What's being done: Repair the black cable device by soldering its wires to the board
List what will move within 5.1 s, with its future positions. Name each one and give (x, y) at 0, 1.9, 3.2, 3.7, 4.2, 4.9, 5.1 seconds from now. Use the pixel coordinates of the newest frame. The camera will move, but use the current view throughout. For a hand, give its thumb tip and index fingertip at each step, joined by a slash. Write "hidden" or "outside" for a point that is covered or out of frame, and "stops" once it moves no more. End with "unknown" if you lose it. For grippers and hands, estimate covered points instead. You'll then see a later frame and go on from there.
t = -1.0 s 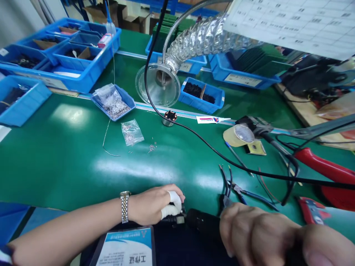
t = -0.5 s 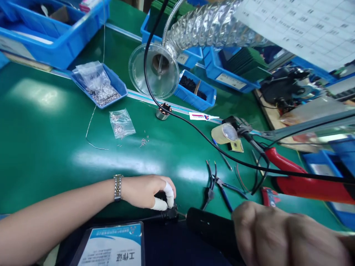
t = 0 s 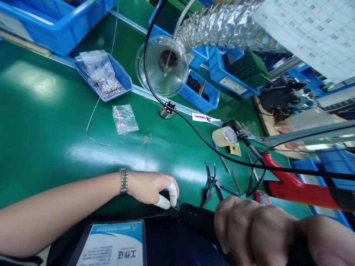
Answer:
black electric screwdriver: (236, 231) (229, 229) hidden hidden hidden (313, 251) (313, 253)
round black device with cable: (170, 207) (169, 206) (170, 197) (170, 197) (166, 174) (182, 214) (182, 214)
left hand: (168, 209)/(173, 210) (168, 208)/(171, 210) (166, 172)/(166, 172) (151, 138)/(150, 137) (147, 153)/(146, 157) (176, 207)/(171, 210) (174, 206)/(173, 205)
right hand: outside (318, 247)/outside unknown

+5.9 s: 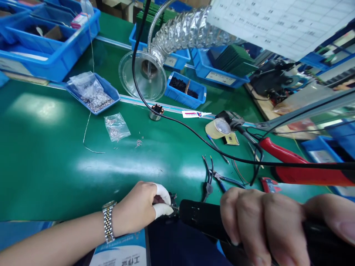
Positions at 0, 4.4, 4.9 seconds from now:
black electric screwdriver: (244, 228) (213, 215) (220, 221)
round black device with cable: (169, 207) (183, 215) (184, 215)
left hand: (170, 209)/(171, 211) (175, 222)/(178, 208) (173, 221)/(179, 209)
right hand: (332, 240)/outside (233, 213)/outside (256, 231)/outside

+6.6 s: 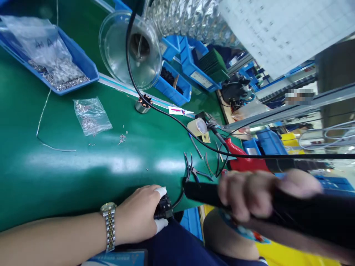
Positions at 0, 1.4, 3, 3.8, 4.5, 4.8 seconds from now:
black electric screwdriver: (252, 201) (173, 146) stops
round black device with cable: (164, 207) (161, 194) (42, 178) (115, 201) (82, 217) outside
left hand: (165, 223)/(168, 197) (170, 226)/(184, 182) outside/(24, 144) (87, 151)/(92, 144) outside/(19, 220) unknown
right hand: outside/(255, 176) (184, 196)/(185, 169) (163, 174)/(159, 169) unknown

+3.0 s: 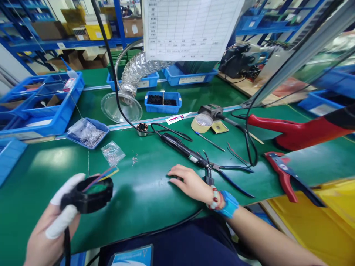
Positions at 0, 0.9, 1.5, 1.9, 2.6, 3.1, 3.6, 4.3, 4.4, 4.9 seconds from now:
round black device with cable: (93, 194) (143, 210) (122, 222) (35, 175) (11, 186) stops
bunch of tiny loose screws: (135, 160) (135, 160) (135, 160) (135, 160) hidden hidden (121, 254) (122, 251) (122, 251) (126, 249)
left hand: (75, 201)/(81, 177) (115, 176)/(118, 171) (80, 233)/(89, 218) outside (122, 242)/(132, 245) (122, 251)/(125, 248) (118, 246)/(129, 246) (120, 243)/(128, 247) (120, 242)/(128, 247) (123, 243)/(133, 244)

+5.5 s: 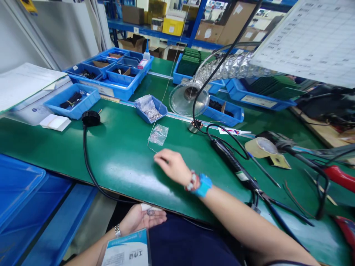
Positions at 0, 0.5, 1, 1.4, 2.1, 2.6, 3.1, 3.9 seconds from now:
small clear bag of screws: (159, 134) (156, 139) (161, 163) (160, 166) (163, 167) (165, 167) (182, 168) (181, 160)
bunch of tiny loose screws: (150, 213) (133, 180) (149, 161) (155, 160) (165, 162) hidden hidden hidden
left hand: (154, 208)/(160, 212) (136, 173)/(144, 170) (155, 154)/(162, 154) (162, 153)/(168, 155) (174, 153)/(181, 159) (188, 152)/(190, 160) (186, 161)/(195, 161) (187, 153)/(183, 146)
right hand: (155, 163)/(152, 165) (155, 141)/(158, 144) (162, 162)/(165, 164) (164, 160)/(167, 164) (170, 167)/(171, 172) (176, 167)/(176, 174) (198, 165)/(201, 171) (197, 154)/(197, 158)

